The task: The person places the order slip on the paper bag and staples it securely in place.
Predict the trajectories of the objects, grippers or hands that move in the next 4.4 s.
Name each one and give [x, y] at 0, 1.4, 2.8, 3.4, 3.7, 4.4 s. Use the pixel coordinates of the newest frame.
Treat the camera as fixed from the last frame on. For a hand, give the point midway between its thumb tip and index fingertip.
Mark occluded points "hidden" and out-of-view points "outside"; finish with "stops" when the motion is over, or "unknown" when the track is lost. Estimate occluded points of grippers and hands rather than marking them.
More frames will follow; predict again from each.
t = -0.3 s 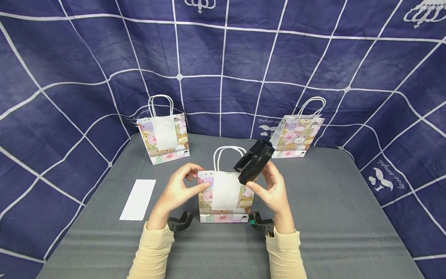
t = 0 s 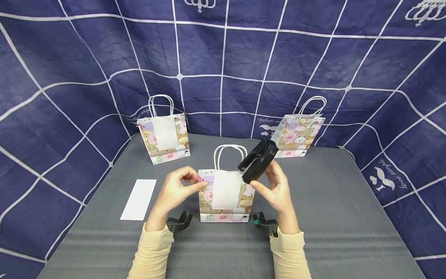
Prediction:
patterned paper bag with stapled slip: [226, 196] [220, 176] [208, 144] stops
black stapler: [259, 161] [279, 168] [283, 189] [285, 197] [286, 199] [283, 201]
left hand: [198, 185] [195, 178] [186, 146] [186, 141] [186, 141] [182, 143]
right hand: [254, 169] [287, 174] [289, 191] [291, 198] stops

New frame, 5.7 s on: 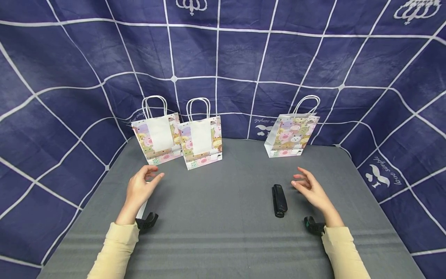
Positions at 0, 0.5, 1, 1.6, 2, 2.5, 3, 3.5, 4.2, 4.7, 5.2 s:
patterned paper gift bag: [291, 136] [291, 136] [291, 136] [291, 136] [291, 136] [291, 135] [292, 137] [292, 138] [289, 138] [288, 138] [281, 142]
white order slip: [142, 208] [142, 208] [142, 208] [142, 208] [142, 208] [144, 197] [143, 197] [141, 200] [140, 203] [147, 202] [156, 201]
left hand: [154, 172] [146, 186] [144, 196] [141, 197] [138, 199] [136, 198] [136, 199] [135, 200] [132, 199] [132, 192] [144, 189]
right hand: [295, 177] [303, 162] [308, 150] [314, 140] [314, 137] [312, 135] [308, 137] [310, 138] [307, 142] [306, 144] [299, 146]

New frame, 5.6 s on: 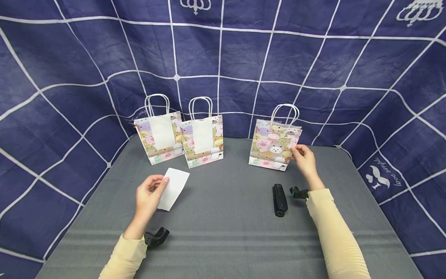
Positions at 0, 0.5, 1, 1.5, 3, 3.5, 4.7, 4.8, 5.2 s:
patterned paper gift bag: [275, 145] [264, 150] [253, 154] [245, 158] [231, 170] [230, 174] [233, 177] stops
white order slip: [172, 189] [189, 181] [202, 174] [212, 171] [220, 172] [221, 175] [226, 179] stops
left hand: [161, 180] [179, 173] [193, 168] [203, 167] [210, 168] [210, 170] [215, 174] [215, 174] [209, 174]
right hand: [292, 148] [283, 151] [273, 154] [264, 158] [250, 171] [249, 175] [244, 167] stops

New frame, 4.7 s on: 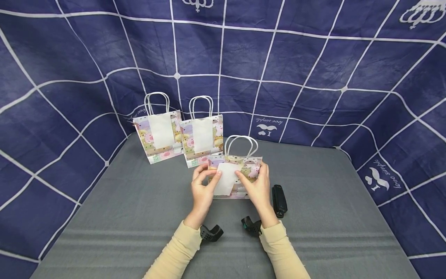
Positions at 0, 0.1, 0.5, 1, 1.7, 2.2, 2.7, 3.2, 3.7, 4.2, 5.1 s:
patterned paper gift bag: [233, 177] [233, 177] [232, 179] [230, 181] [228, 184] stops
right hand: [244, 167] [244, 168] [244, 169] [244, 170] [242, 173] [242, 174] [242, 174] [242, 175] [262, 168] [274, 170] [276, 178]

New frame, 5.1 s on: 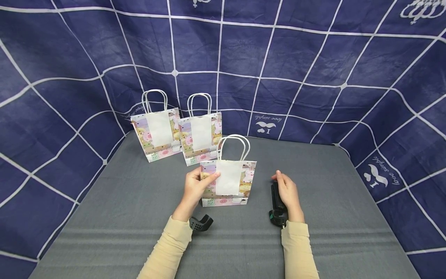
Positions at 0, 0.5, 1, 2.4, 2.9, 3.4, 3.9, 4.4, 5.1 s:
black stapler: [277, 198] [277, 198] [278, 196] [277, 192] [276, 185] [272, 182] [273, 176] [261, 167] [241, 156]
right hand: [275, 176] [273, 179] [272, 178] [275, 174] [277, 167] [277, 165] [273, 156] [259, 147] [238, 132]

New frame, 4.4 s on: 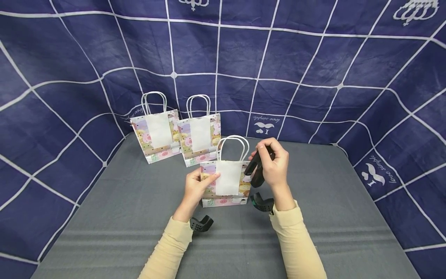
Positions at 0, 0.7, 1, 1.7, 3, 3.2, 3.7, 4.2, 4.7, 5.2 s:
black stapler: [259, 165] [241, 153] [238, 152] [232, 153] [231, 153] [231, 153] [230, 157] stops
patterned paper gift bag: [226, 184] [227, 183] [226, 183] [227, 184] [227, 184] [227, 184] [225, 189] stops
white order slip: [228, 178] [227, 179] [227, 179] [226, 178] [226, 179] [226, 180] [224, 185] [221, 189] stops
right hand: [257, 147] [236, 132] [234, 130] [226, 133] [227, 133] [227, 133] [224, 137] [223, 139] [222, 140] [217, 142]

